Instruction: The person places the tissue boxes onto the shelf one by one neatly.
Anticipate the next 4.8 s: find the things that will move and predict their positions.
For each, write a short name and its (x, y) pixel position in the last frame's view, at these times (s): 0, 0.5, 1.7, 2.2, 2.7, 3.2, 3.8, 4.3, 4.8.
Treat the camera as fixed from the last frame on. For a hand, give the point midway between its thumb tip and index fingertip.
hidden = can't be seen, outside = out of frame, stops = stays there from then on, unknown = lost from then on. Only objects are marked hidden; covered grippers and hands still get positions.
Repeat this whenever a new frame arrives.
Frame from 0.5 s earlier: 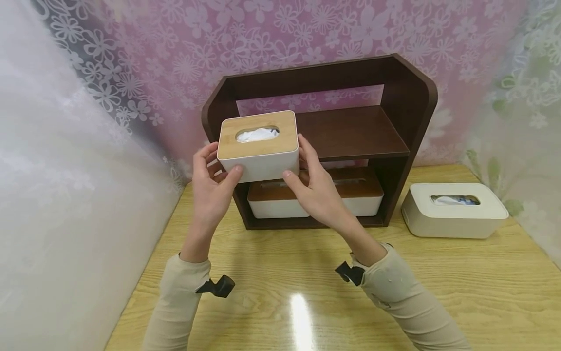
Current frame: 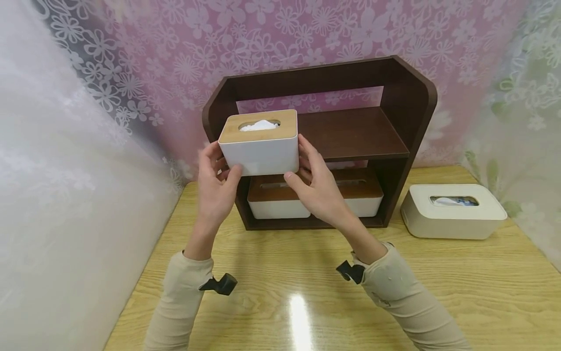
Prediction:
white tissue box with bamboo lid: (260, 143) (261, 143) (266, 129) (268, 122) stops
left hand: (238, 153) (238, 162) (250, 152) (253, 141) (255, 138) (254, 139) (257, 154) (270, 182) (284, 193)
right hand: (298, 154) (299, 162) (298, 149) (300, 138) unknown

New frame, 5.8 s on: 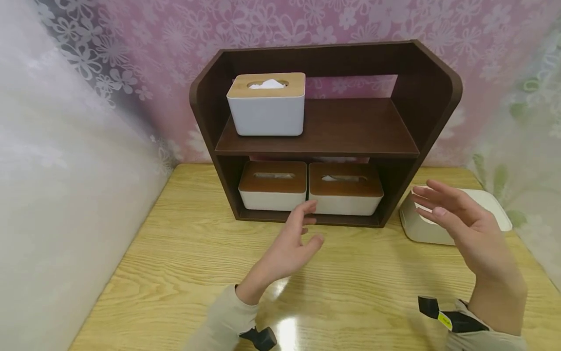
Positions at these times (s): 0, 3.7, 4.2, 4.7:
long cream tissue box: (447, 218) (487, 219) (487, 220) (479, 217)
left hand: (325, 217) (446, 238) (444, 245) (433, 250)

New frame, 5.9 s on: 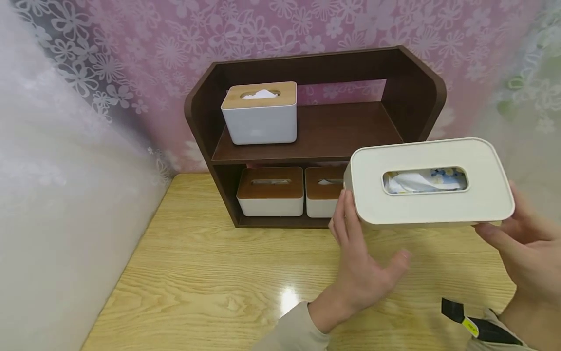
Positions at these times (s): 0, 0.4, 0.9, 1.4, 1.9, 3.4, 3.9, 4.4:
long cream tissue box: (428, 184) (399, 177) (372, 169) (363, 161) (364, 158) (363, 139) (362, 137) (361, 130)
left hand: (381, 220) (356, 206) (332, 194) (321, 187) (325, 189) (323, 175) (321, 167) (322, 162)
right hand: (492, 202) (467, 207) (433, 199) (418, 195) (420, 198) (420, 167) (417, 164) (410, 159)

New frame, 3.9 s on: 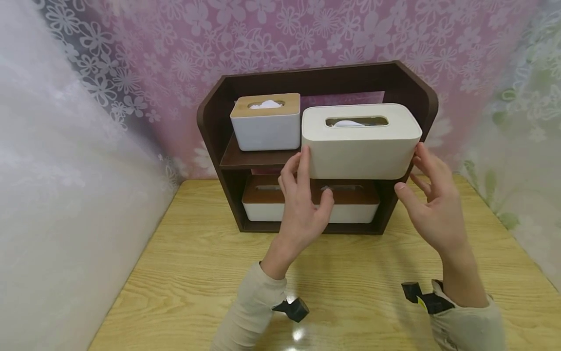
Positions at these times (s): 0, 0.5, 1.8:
long cream tissue box: (360, 141) (359, 135) (355, 122)
left hand: (323, 168) (323, 164) (330, 152)
right hand: (412, 166) (405, 161) (396, 140)

